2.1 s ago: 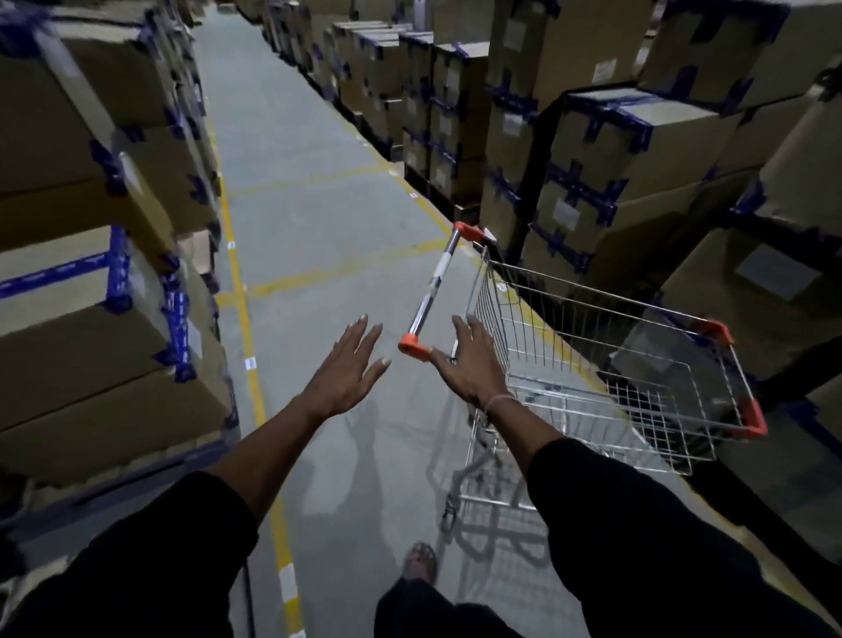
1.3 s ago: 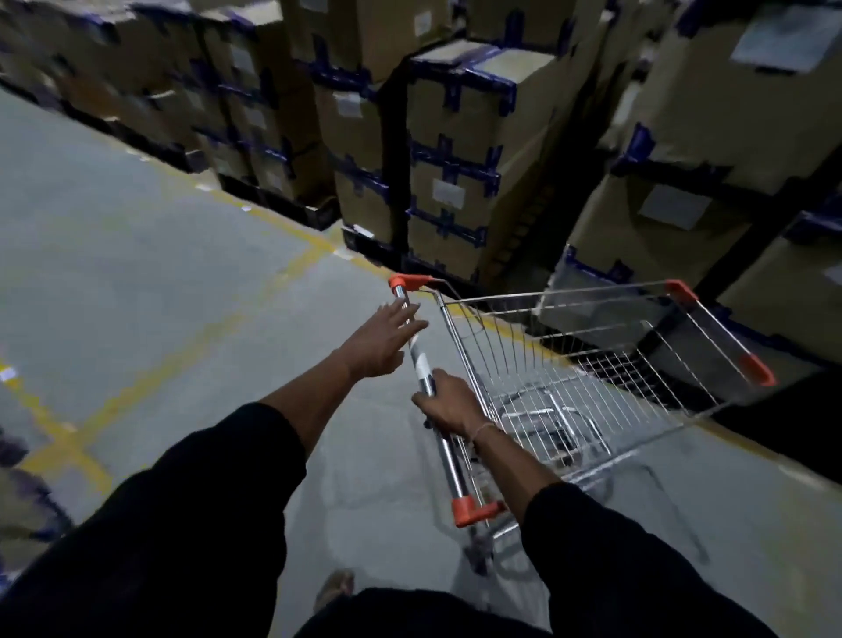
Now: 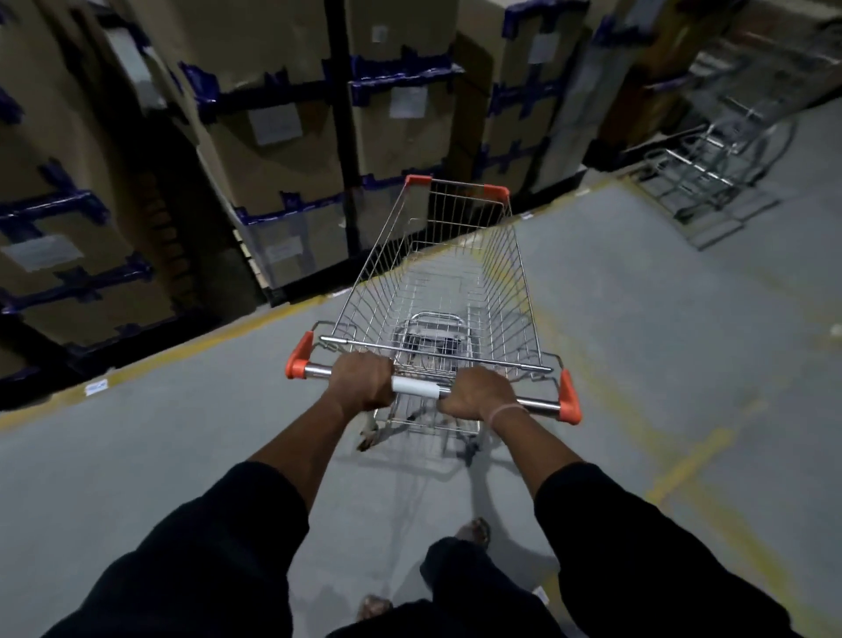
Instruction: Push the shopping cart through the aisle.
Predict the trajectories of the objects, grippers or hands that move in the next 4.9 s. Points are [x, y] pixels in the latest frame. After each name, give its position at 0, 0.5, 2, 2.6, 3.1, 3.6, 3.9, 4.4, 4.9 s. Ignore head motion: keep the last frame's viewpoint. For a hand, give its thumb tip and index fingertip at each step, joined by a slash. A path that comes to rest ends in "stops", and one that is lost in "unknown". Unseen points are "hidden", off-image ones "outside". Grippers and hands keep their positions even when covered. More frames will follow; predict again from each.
wire shopping cart with orange corners: [441, 303] [554, 294] [745, 187] [822, 169] outside outside outside outside outside
left hand: [386, 384]/[378, 376] [480, 354]/[474, 343] [729, 197]/[687, 205] [806, 175]/[766, 183] outside/[825, 158] outside outside outside outside
right hand: [440, 406]/[459, 399] [527, 382]/[552, 384] [747, 204]/[759, 235] [831, 181]/[839, 210] outside outside outside outside outside

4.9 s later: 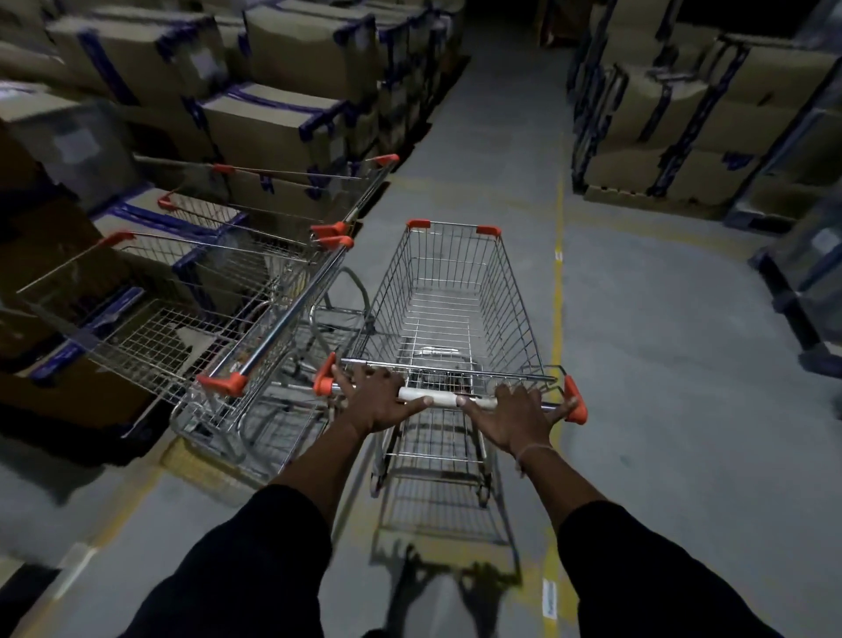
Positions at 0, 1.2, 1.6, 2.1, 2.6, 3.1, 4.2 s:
wire shopping cart with orange corners: [445, 326] [478, 154] [477, 131] [452, 112] [431, 104] [434, 99] [420, 110]
left hand: [435, 400]/[398, 407] [467, 205]/[448, 218] [479, 176]/[455, 193] [458, 154]/[439, 166] [439, 145]/[425, 154] [438, 144]/[429, 157] [434, 151]/[429, 162]
right hand: [457, 395]/[494, 393] [486, 193]/[502, 207] [494, 169]/[505, 183] [471, 145]/[477, 156] [454, 134]/[458, 144] [453, 129]/[449, 139] [445, 127]/[440, 142]

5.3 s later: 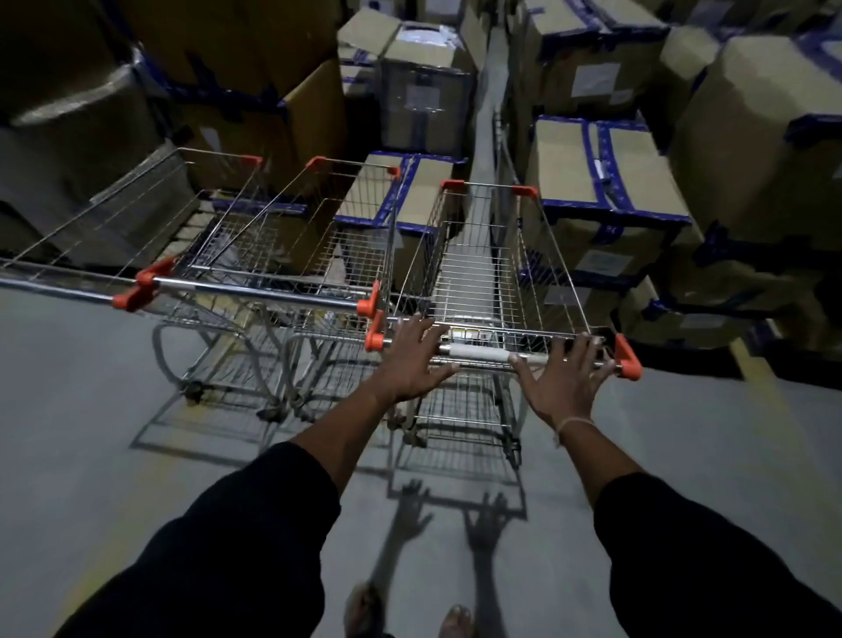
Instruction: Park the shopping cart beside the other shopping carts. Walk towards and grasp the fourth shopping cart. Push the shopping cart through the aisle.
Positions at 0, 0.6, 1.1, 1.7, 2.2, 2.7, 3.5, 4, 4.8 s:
wire shopping cart with orange corners: [480, 289] [434, 360] stops
left hand: [457, 365]/[444, 332] [306, 487]/[276, 436] outside unknown
right hand: [516, 354]/[556, 344] [380, 453]/[401, 388] outside/[68, 596] outside unknown

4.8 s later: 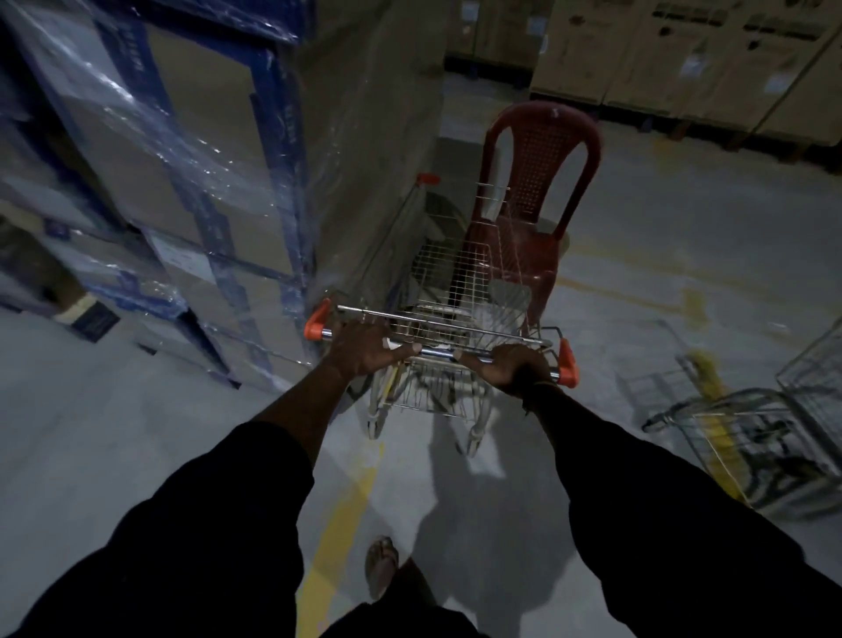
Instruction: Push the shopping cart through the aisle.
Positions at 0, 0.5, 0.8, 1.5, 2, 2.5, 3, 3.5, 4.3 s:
wire shopping cart with one orange front corner: [454, 283] [450, 333] [449, 367] [404, 527] outside outside outside outside outside
left hand: [422, 346]/[390, 341] [452, 463]/[402, 475] [453, 548]/[396, 526] outside outside outside unknown
right hand: [454, 350]/[493, 378] [484, 470]/[538, 482] [507, 575]/[566, 570] outside outside outside outside unknown

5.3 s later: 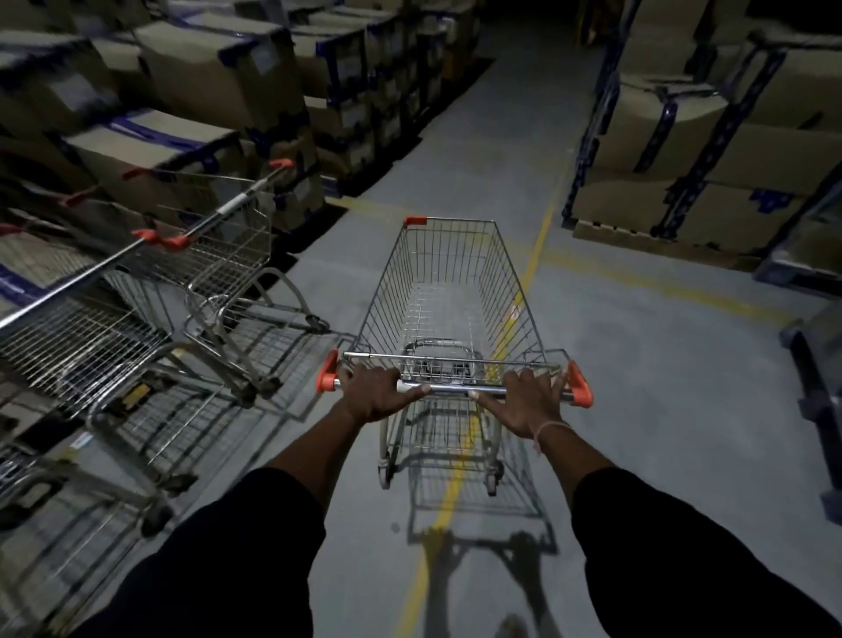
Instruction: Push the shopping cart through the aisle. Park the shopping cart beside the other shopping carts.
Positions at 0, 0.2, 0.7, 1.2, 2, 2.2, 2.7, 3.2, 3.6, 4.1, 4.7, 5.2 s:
wire shopping cart with one orange front corner: [447, 316] [441, 286] [423, 245] [395, 215] [353, 183] [337, 183] [303, 186] [283, 192] [281, 187] [285, 188] [285, 188] hidden
left hand: [431, 388]/[395, 390] [437, 332]/[401, 346] [450, 249]/[418, 273] [427, 205]/[405, 224] [397, 155]/[383, 172] [386, 147]/[375, 171] [365, 133]/[358, 159] [345, 152]/[336, 168] [357, 156]/[336, 158] [377, 181]/[352, 192] [446, 280]/[415, 297] [581, 444]/[588, 522]
right hand: [471, 391]/[505, 385] [471, 335]/[498, 329] [477, 243]/[492, 254] [452, 202]/[465, 205] [416, 152]/[423, 155] [405, 144]/[410, 146] [379, 137]/[380, 139] [360, 139]/[361, 142] [366, 145]/[359, 135] [378, 163]/[359, 152] [421, 234]/[372, 240] [493, 412]/[428, 436]

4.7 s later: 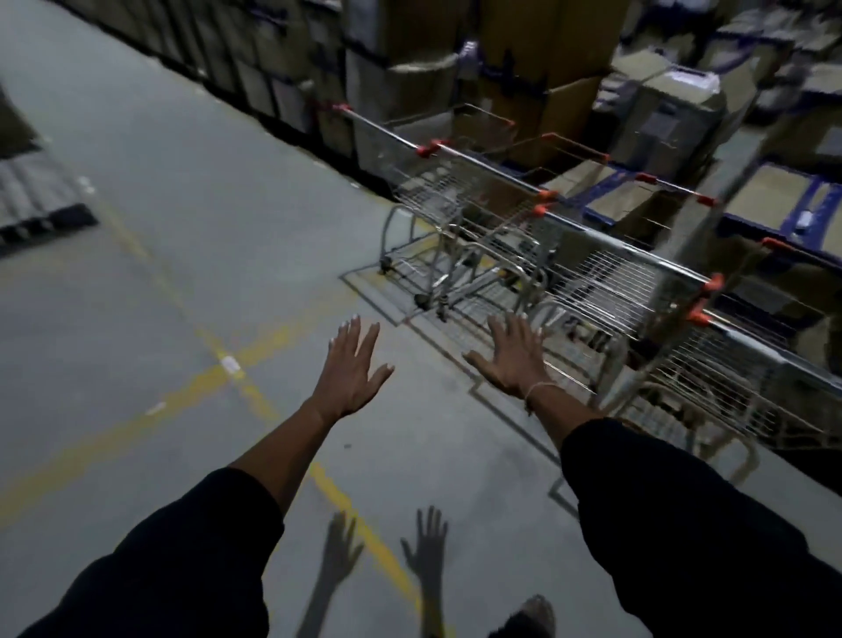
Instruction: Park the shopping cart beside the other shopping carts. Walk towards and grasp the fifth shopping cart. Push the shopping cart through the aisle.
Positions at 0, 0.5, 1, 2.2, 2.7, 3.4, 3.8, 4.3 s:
left hand: [390, 366]/[375, 325] [136, 379]/[102, 350] outside outside outside outside outside outside
right hand: [465, 349]/[490, 316] [213, 328]/[236, 288] [29, 275]/[55, 250] outside outside outside outside outside

